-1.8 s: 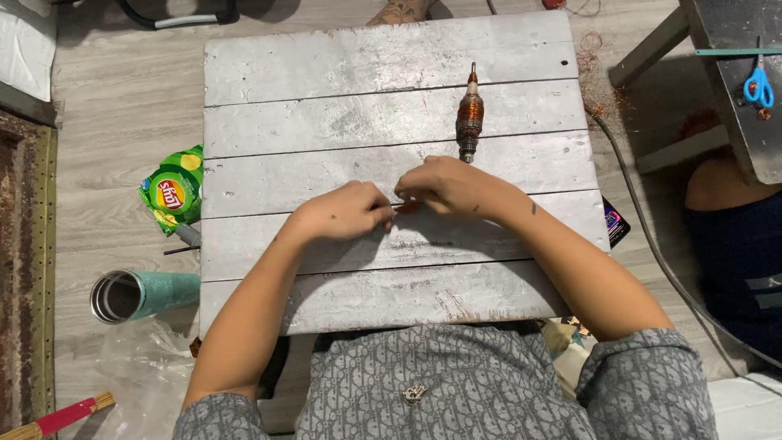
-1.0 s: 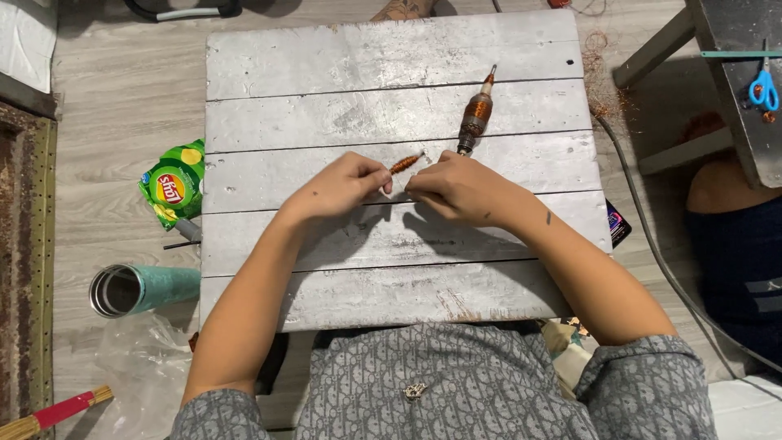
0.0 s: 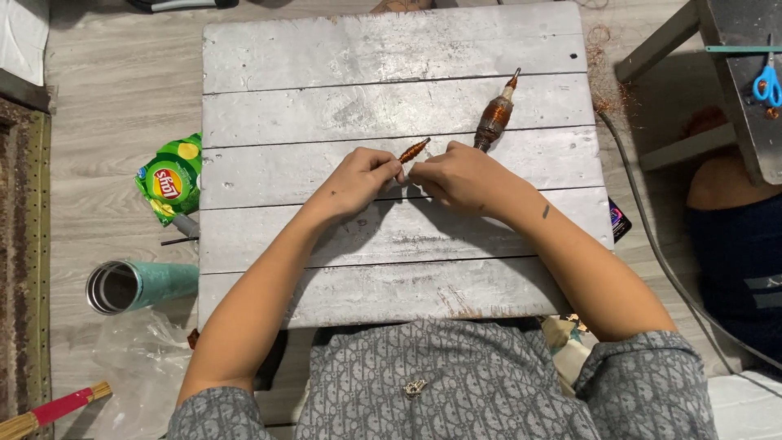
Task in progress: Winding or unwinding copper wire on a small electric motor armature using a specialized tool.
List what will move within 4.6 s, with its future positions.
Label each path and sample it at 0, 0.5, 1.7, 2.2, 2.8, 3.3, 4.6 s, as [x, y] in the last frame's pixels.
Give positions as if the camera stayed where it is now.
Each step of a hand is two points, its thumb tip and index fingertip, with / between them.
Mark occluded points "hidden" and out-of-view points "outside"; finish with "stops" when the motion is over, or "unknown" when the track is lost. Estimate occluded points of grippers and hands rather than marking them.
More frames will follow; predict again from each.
copper-wound motor armature: [495, 116] [488, 128] [474, 116] [500, 83] [508, 89] [501, 92] [500, 86]
thin rod wrapped with copper wire: [413, 152] [406, 133] [326, 76] [344, 91] [363, 122] [401, 159] [247, 55]
left hand: [398, 164]/[400, 191] [400, 148]/[391, 175] [321, 92]/[332, 129] [344, 109]/[340, 145] [364, 136]/[356, 163] [398, 170]/[387, 184] [252, 79]/[273, 118]
right hand: [425, 176]/[417, 184] [495, 122]/[470, 109] [457, 141]/[452, 104] [479, 107]/[480, 79] [491, 101]/[507, 76] [485, 103]/[511, 77] [478, 92]/[506, 80]

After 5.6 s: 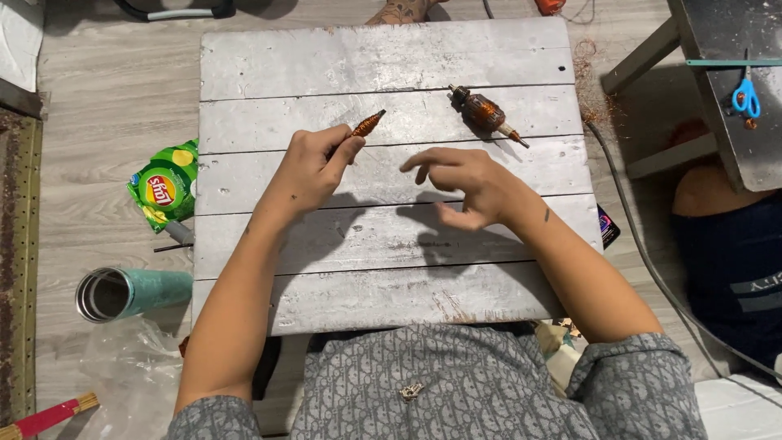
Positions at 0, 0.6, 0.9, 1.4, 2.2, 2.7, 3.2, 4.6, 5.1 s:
thin rod wrapped with copper wire: [367, 126] [405, 179] [409, 211] [404, 183] [419, 200] [405, 166] [416, 198] [423, 221] [414, 191]
left hand: [362, 135]/[351, 164] [392, 191]/[384, 210] [384, 220]/[384, 237] [376, 195]/[390, 208] [391, 209]/[400, 224] [382, 181]/[391, 198] [395, 207]/[401, 223] [399, 225]/[403, 240] [389, 199]/[404, 213]
right hand: [433, 203]/[450, 196] [402, 190]/[396, 205] [415, 174]/[409, 178] [407, 195]/[395, 205] [411, 162]/[413, 171] [411, 187]/[409, 195] [423, 174]/[421, 183] [428, 170]/[418, 176] [433, 186]/[402, 182]

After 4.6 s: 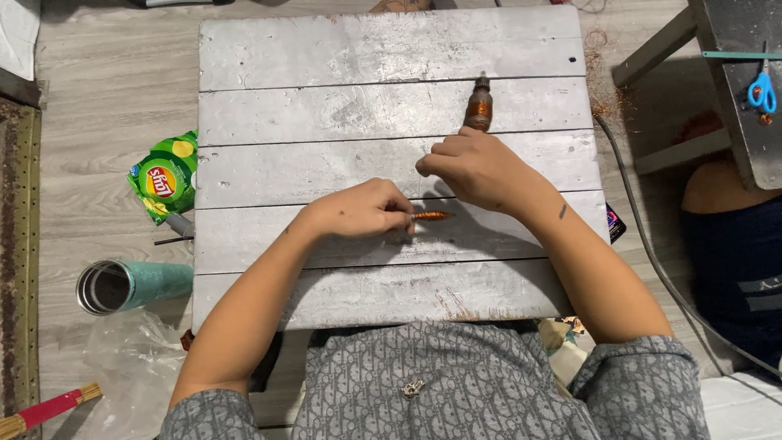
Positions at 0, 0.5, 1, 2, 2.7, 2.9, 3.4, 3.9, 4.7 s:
thin rod wrapped with copper wire: [430, 216] [421, 185] [404, 143] [414, 152] [406, 144] [425, 185] [413, 138] [421, 181] [422, 190]
left hand: [405, 219]/[410, 235] [395, 193]/[411, 207] [383, 162]/[387, 179] [390, 168]/[396, 185] [386, 162]/[391, 181] [398, 193]/[407, 213] [396, 158]/[399, 178] [408, 188]/[395, 206] [403, 201]/[387, 208]
right hand: [436, 163]/[426, 170] [440, 180]/[409, 175] [428, 182]/[409, 179] [426, 188]/[418, 183] [421, 190]/[424, 189] [434, 180]/[411, 173] [425, 180]/[426, 182] [424, 173]/[441, 174] [422, 167]/[425, 166]

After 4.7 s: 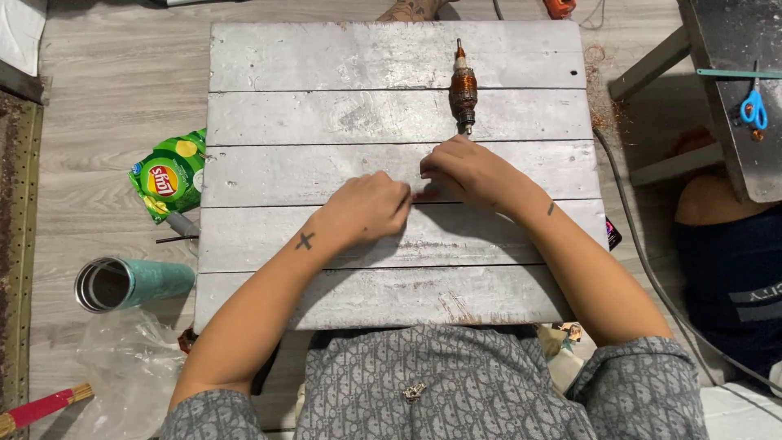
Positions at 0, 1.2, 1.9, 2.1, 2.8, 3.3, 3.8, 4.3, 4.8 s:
copper-wound motor armature: [463, 92] [461, 91] [507, 97] [504, 85] [494, 97] [491, 91] [487, 92] [517, 78] [535, 53]
thin rod wrapped with copper wire: [424, 194] [410, 140] [369, 108] [371, 113] [377, 128] [394, 144] [367, 125] [249, 49] [288, 67]
left hand: [405, 204]/[389, 211] [405, 152]/[394, 169] [367, 122]/[358, 148] [371, 121]/[356, 152] [380, 136]/[360, 156] [391, 150]/[371, 163] [369, 134]/[352, 151] [250, 60]/[268, 108] [285, 72]/[285, 117]
right hand: [425, 171]/[429, 170] [472, 96]/[454, 86] [504, 125]/[489, 90] [492, 114]/[484, 81] [496, 113]/[494, 68] [487, 107]/[504, 63] [492, 107]/[497, 63] [505, 100]/[497, 63] [527, 58]/[529, 41]

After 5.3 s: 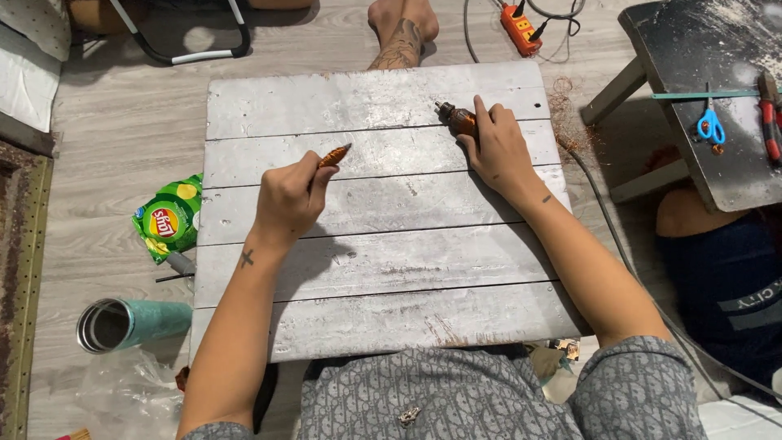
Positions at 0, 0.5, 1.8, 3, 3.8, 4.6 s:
copper-wound motor armature: [464, 123] [432, 166] stops
thin rod wrapped with copper wire: [334, 156] [375, 178] [394, 188] [418, 241] [403, 195] hidden
left hand: [338, 162]/[321, 181] [374, 186]/[354, 198] [375, 203]/[377, 225] [403, 246]/[395, 261] [387, 208]/[386, 228] [386, 212]/[389, 230]
right hand: [459, 133]/[476, 97] [420, 189]/[401, 140] [407, 219]/[402, 210] [411, 204]/[397, 205] [405, 216]/[399, 218] [410, 210]/[411, 215]

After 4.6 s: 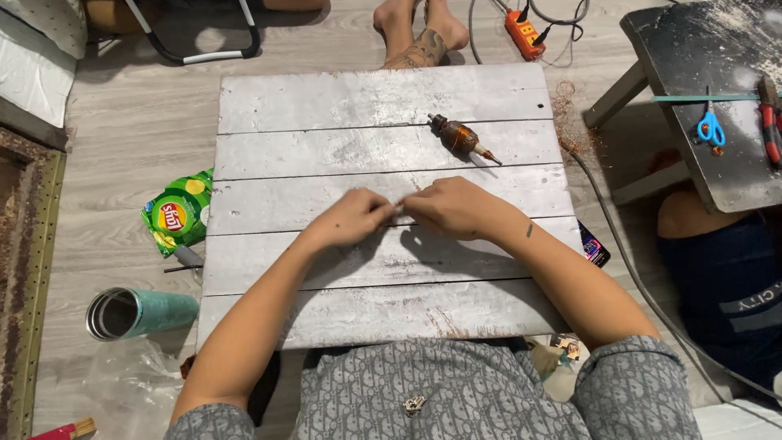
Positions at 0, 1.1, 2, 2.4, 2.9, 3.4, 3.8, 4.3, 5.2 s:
thin rod wrapped with copper wire: hidden [392, 182] [415, 242] [397, 189] [403, 194] [409, 199] stops
left hand: [391, 209]/[394, 227] [375, 200]/[372, 218] [398, 247]/[398, 261] [378, 202]/[379, 217] [389, 225]/[388, 239] [391, 213]/[394, 231] [389, 219]/[390, 237] [390, 219]/[387, 237] [389, 211]/[392, 230]
right hand: [414, 207]/[416, 212] [415, 207]/[409, 213] [419, 210]/[405, 211] [412, 223]/[403, 221] [409, 234]/[410, 230] [413, 226]/[413, 224] [414, 230]/[424, 230] [413, 232]/[420, 227] [414, 232]/[416, 227]

